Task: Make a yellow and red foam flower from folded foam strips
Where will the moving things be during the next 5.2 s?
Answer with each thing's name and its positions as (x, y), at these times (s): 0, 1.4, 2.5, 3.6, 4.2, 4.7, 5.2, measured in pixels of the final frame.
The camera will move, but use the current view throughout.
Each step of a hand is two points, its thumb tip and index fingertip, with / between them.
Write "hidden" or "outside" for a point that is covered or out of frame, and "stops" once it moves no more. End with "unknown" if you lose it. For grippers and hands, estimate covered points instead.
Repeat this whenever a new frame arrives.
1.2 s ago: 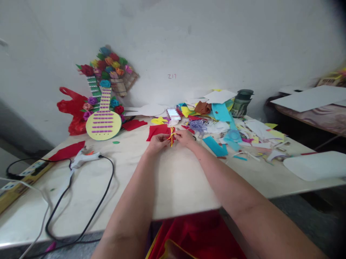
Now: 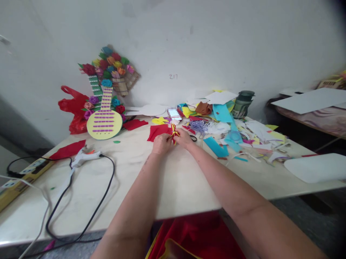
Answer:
yellow and red foam flower: (174, 134) (174, 133) (171, 133) (170, 135) (171, 141) stops
left hand: (170, 139)/(172, 139) (169, 137)/(169, 141) (169, 139)/(169, 140) (170, 139)/(169, 141) (174, 145)/(168, 149) (174, 145)/(168, 148) (172, 143)/(168, 146)
right hand: (174, 137)/(172, 133) (176, 136)/(173, 134) (172, 137)/(172, 139) (174, 138)/(172, 138) (175, 143)/(174, 146) (174, 143)/(177, 146) (173, 142)/(177, 143)

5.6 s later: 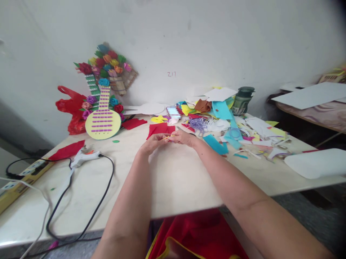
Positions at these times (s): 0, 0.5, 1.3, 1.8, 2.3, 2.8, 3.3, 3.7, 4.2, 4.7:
left hand: (170, 140)/(168, 142) (169, 140)/(167, 141) (166, 137)/(164, 137) (167, 138)/(164, 138) (159, 127)/(163, 135) (161, 129)/(160, 133) (161, 129)/(157, 134) (161, 130)/(157, 133) (162, 130)/(157, 131) (166, 135)/(165, 135)
right hand: (167, 139)/(174, 141) (170, 137)/(176, 137) (169, 134)/(174, 138) (167, 139)/(171, 143) (167, 136)/(168, 139) stops

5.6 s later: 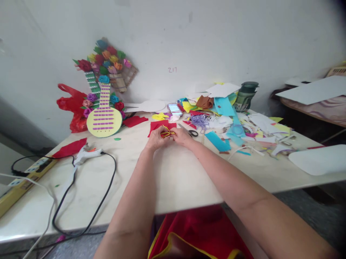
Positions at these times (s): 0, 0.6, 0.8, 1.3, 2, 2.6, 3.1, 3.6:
yellow and red foam flower: (169, 133) (172, 135) (171, 134) (171, 133) (172, 132) (177, 131) stops
left hand: (168, 137)/(168, 134) (167, 137)/(170, 135) (167, 136)/(170, 134) (167, 136)/(168, 131) (170, 135)/(172, 135) (173, 130)/(175, 135) (175, 131)/(178, 133) (172, 131)/(174, 133)
right hand: (172, 135)/(168, 133) (170, 130)/(171, 135) (170, 133)/(171, 136) (171, 132)/(172, 136) (173, 131)/(175, 136) (176, 126)/(178, 129) stops

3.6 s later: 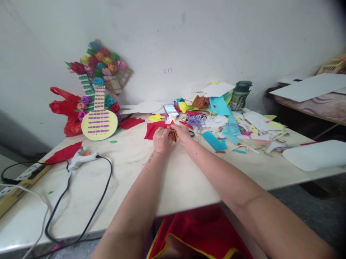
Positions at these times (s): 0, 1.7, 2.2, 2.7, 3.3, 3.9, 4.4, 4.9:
yellow and red foam flower: (174, 134) (166, 131) (165, 130) (166, 130) (166, 132) (167, 136) stops
left hand: (169, 132)/(171, 134) (165, 133)/(164, 131) (167, 133)/(164, 132) (164, 131)/(163, 131) (166, 133)/(163, 131) (168, 137)/(167, 139) (167, 135)/(167, 134) (168, 136)/(168, 135)
right hand: (171, 125)/(172, 128) (169, 128)/(169, 127) (171, 133)/(167, 128) (171, 132)/(168, 128) (173, 131)/(169, 125) (173, 132)/(167, 126) (172, 131)/(167, 125) (170, 129)/(167, 124)

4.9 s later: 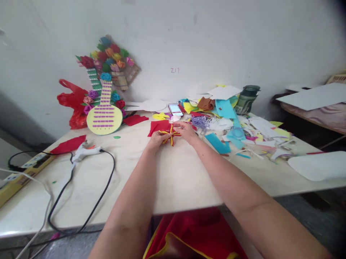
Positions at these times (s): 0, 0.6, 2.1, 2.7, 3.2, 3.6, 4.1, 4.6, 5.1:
left hand: (173, 135)/(171, 134) (173, 135)/(172, 135) (176, 132)/(174, 132) (177, 133)/(175, 132) (175, 131)/(173, 132) (172, 131)/(172, 131) (175, 132)/(174, 131) (167, 126)/(171, 130) (168, 128)/(168, 133)
right hand: (174, 128)/(172, 124) (174, 130)/(171, 124) (175, 129)/(173, 129) (176, 129)/(175, 130) (175, 128)/(175, 128) (173, 130)/(173, 130) (176, 129)/(173, 128) (174, 131)/(173, 131) (171, 134)/(170, 135)

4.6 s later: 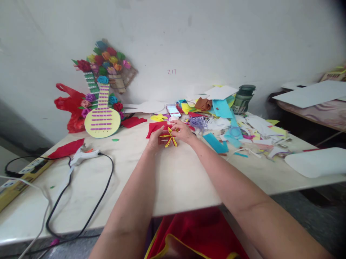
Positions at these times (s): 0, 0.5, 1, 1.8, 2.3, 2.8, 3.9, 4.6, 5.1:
left hand: (165, 127)/(169, 131) (166, 129)/(166, 134) (166, 134)/(166, 136) (164, 130)/(164, 129) (172, 137)/(168, 133) stops

